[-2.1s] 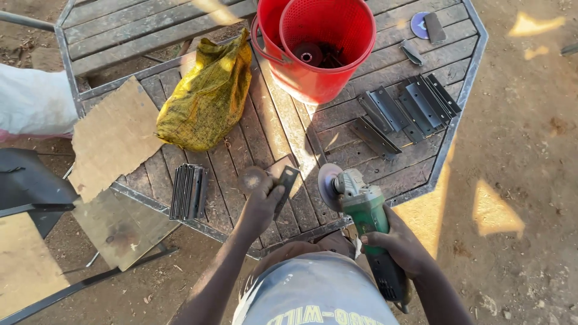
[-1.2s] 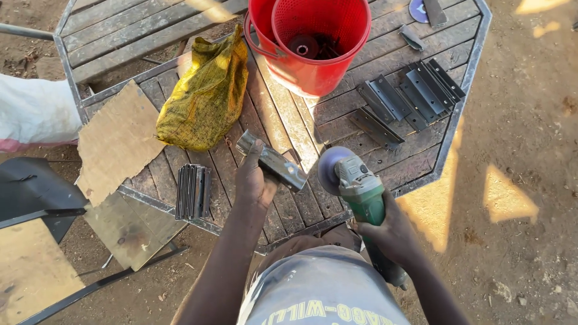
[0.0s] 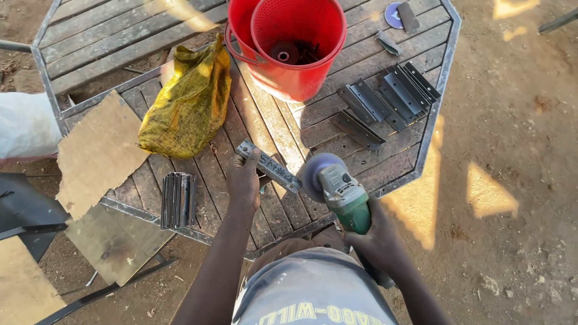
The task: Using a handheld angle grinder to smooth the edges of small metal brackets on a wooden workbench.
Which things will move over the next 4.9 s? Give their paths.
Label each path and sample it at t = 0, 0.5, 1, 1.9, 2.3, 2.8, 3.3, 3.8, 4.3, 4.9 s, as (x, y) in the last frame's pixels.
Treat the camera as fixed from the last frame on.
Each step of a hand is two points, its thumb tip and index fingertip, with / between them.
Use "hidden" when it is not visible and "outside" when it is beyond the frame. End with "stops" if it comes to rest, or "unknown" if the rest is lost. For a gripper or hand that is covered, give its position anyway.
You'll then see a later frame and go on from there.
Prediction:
green angle grinder: (350, 211) (346, 221) (345, 219) (368, 216) (376, 206) (365, 188) (359, 187) (350, 184) (350, 184) (398, 158)
dark metal angle bracket: (268, 166) (269, 166) (267, 167) (229, 133) (232, 91) (283, 108) (285, 113) (277, 107) (276, 115) (255, 29)
left hand: (257, 150)/(258, 150) (261, 150)/(238, 152) (258, 150)/(258, 153) (236, 123)/(212, 120) (254, 92)/(229, 76) (267, 77)/(259, 78) (271, 87)/(252, 83) (253, 77)/(239, 76) (259, 85)/(239, 88) outside
right hand: (346, 236)/(353, 203) (345, 247)/(351, 209) (343, 248)/(351, 205) (359, 235)/(367, 214) (364, 225)/(372, 200) (362, 204)/(356, 185) (357, 200)/(347, 187) (347, 200)/(341, 181) (347, 201)/(343, 182) (390, 178)/(385, 157)

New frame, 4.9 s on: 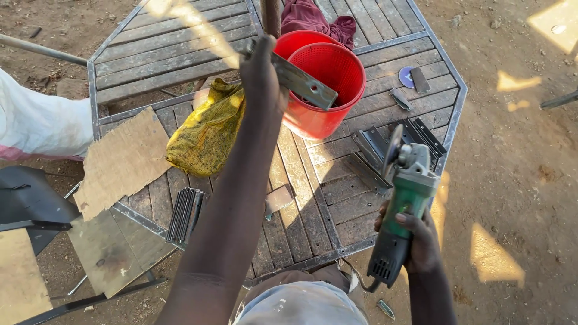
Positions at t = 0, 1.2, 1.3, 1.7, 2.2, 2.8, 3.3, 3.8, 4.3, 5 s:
green angle grinder: (406, 202) (351, 205) (348, 206) (350, 209) (372, 218) (374, 221) (372, 232) (376, 227) (371, 229) (357, 228)
dark metal angle bracket: (294, 78) (287, 129) (286, 133) (285, 128) (281, 152) (311, 187) (305, 203) (301, 213) (294, 214) (196, 250)
left hand: (277, 43)/(268, 44) (261, 96)/(271, 103) (263, 99)/(269, 106) (254, 96)/(263, 104) (287, 154)/(289, 158) (300, 176)/(305, 190) (294, 188)/(300, 197) (305, 211)/(304, 217) (296, 215)/(297, 216) (188, 251)/(197, 251)
right hand: (397, 220)/(393, 199) (344, 221)/(344, 198) (340, 223)/(343, 199) (341, 228)/(344, 201) (362, 229)/(368, 211) (356, 231)/(377, 215) (351, 244)/(375, 224) (364, 248)/(381, 218) (361, 250)/(377, 221) (346, 241)/(358, 229)

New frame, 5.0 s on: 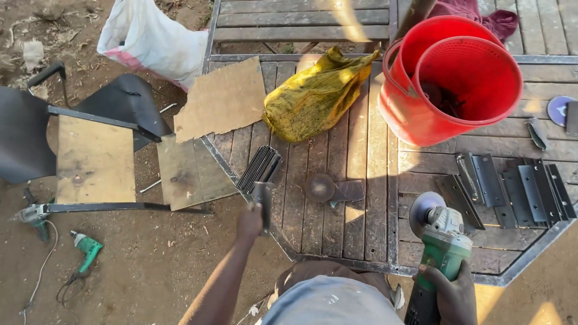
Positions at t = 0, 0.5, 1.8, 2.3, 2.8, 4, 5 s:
green angle grinder: (441, 258) (436, 248) (494, 285) outside outside (503, 297) (416, 271)
dark metal angle bracket: (262, 206) (235, 162) hidden hidden hidden hidden hidden
dark metal angle bracket: (462, 201) (462, 201) (462, 201) (461, 203) (444, 209) (404, 240) (349, 203)
left hand: (257, 204)/(262, 207) (240, 164)/(236, 162) (372, 204)/(371, 209) (473, 190)/(452, 194) (444, 205)/(430, 196) (410, 222)/(402, 234) (350, 184)/(344, 200)
right hand: (423, 266)/(439, 259) (417, 257)/(436, 252) (493, 280)/(479, 276) outside outside (489, 311)/(497, 286) (404, 281)/(413, 261)

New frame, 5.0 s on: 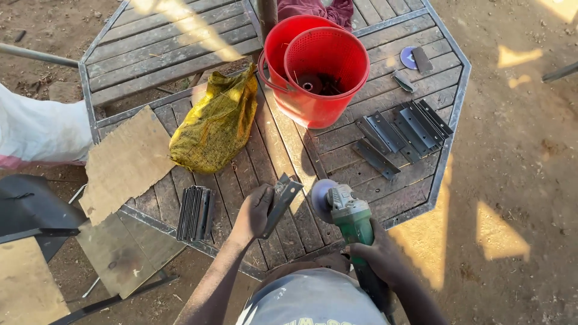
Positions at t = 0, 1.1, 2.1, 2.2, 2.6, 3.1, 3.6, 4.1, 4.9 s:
green angle grinder: (356, 235) (361, 215) (367, 219) (369, 217) (363, 210) (369, 208) (359, 209) (361, 213) (362, 217)
dark metal angle bracket: (279, 205) (291, 193) (286, 186) (284, 183) (291, 188) (273, 153) (283, 157) (279, 167) (290, 172)
left hand: (270, 188)/(273, 204) (290, 203)/(287, 212) (279, 195)/(282, 190) (274, 191)/(281, 189) (282, 188)/(288, 190) (248, 147)/(250, 143) (272, 139)/(263, 138) (263, 145)/(263, 156) (278, 148)/(278, 157)
right hand: (349, 248)/(352, 227) (353, 235)/(367, 216) (364, 234)/(359, 209) (363, 234)/(363, 209) (357, 229)/(357, 202) (361, 225)/(367, 206) (355, 231)/(360, 200) (358, 235)/(363, 210) (358, 240)/(364, 204)

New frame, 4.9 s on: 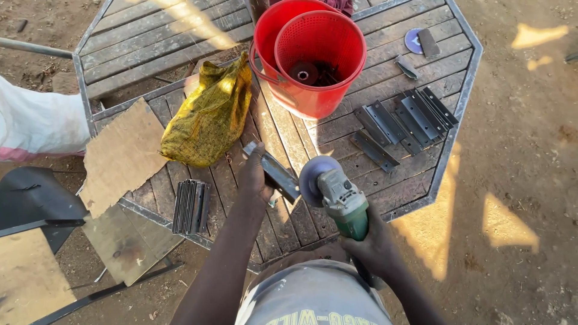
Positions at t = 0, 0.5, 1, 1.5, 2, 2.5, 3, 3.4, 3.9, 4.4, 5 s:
green angle grinder: (350, 217) (352, 217) (366, 214) (351, 220) (358, 222) (358, 219) (344, 218) (346, 222) (375, 225) (381, 203) (381, 204)
dark metal angle bracket: (273, 172) (265, 167) (266, 166) (274, 171) (270, 179) (268, 169) (271, 168) (271, 170) (253, 153) (309, 114) (318, 120)
left hand: (264, 145)/(265, 153) (255, 141)/(249, 142) (257, 147)/(254, 156) (264, 147)/(254, 147) (262, 153)/(258, 155) (257, 145)/(241, 145) (265, 146)/(264, 149) (264, 146)/(265, 153) (233, 128)/(234, 132) (298, 90)/(293, 82) (314, 95)/(304, 93)
right hand: (344, 241)/(353, 202) (348, 242)/(355, 211) (356, 234)/(369, 212) (349, 246)/(353, 218) (354, 246)/(360, 214) (350, 244)/(362, 214) (346, 246)/(350, 211) (347, 249)/(347, 212) (366, 241)/(371, 216) (390, 211)/(365, 198) (386, 215)/(362, 196)

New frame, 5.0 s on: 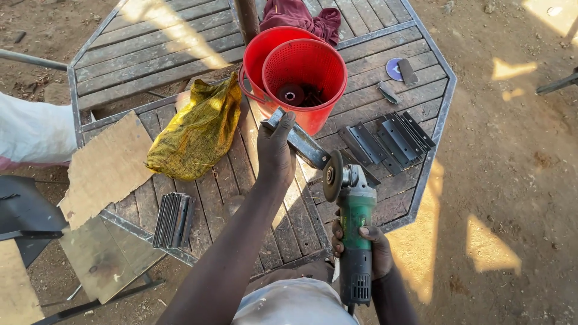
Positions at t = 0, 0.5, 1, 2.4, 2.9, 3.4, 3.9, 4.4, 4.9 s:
green angle grinder: (356, 222) (352, 226) (348, 226) (350, 220) (342, 220) (349, 218) (346, 216) (335, 216) (356, 228)
dark metal angle bracket: (297, 140) (291, 147) (274, 139) (269, 152) (269, 149) (262, 150) (263, 151) (266, 157) (263, 201)
left hand: (294, 117)/(285, 114) (287, 124)/(280, 122) (246, 109)/(253, 105) (229, 124)/(246, 122) (230, 124)/(244, 122) (218, 125)/(234, 121) (228, 120)/(237, 118) (235, 125)/(240, 124) (247, 152)/(265, 172)
right hand: (360, 232)/(338, 214) (352, 234)/(337, 227) (345, 237)/(342, 217) (343, 238)/(343, 212) (336, 241)/(335, 212) (335, 237)/(348, 208) (333, 234)/(354, 213) (325, 235)/(344, 210) (340, 239)/(358, 227)

